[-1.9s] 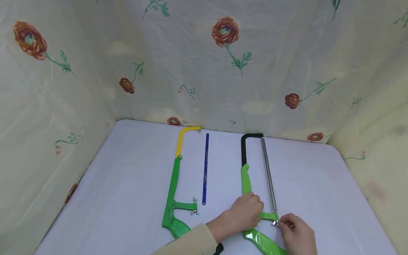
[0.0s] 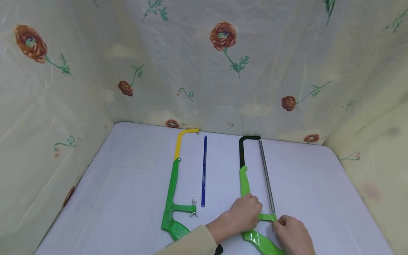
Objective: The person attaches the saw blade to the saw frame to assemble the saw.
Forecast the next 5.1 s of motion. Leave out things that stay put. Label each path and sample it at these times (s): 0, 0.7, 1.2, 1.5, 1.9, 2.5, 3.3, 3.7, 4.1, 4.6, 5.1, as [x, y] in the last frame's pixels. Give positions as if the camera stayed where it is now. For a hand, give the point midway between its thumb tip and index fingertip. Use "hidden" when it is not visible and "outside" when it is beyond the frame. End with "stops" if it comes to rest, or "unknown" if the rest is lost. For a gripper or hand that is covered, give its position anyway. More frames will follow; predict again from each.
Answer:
left hand: [263, 209] [262, 209] [261, 209] [260, 208] [260, 207] [261, 208] [262, 207] [261, 212] [264, 208] [256, 197] [245, 189]
right hand: [278, 221] [275, 220] [275, 220] [275, 219] [276, 218] [273, 219] [274, 219] [275, 218] [283, 214] [281, 202] [277, 193]

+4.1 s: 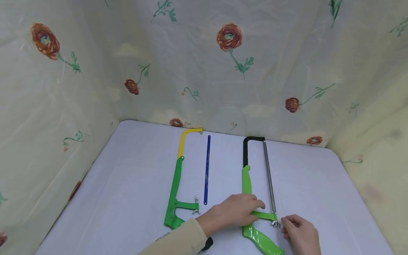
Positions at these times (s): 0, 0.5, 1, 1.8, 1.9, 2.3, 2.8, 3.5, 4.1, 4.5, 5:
left hand: [266, 208] [259, 197] [248, 189] [231, 180] [228, 179] [218, 176] [204, 171] [190, 170] [190, 174] stops
right hand: [285, 214] [284, 202] [280, 193] [274, 187] [271, 186] [259, 181] [243, 178] [223, 178] [213, 180] [213, 185] [215, 187]

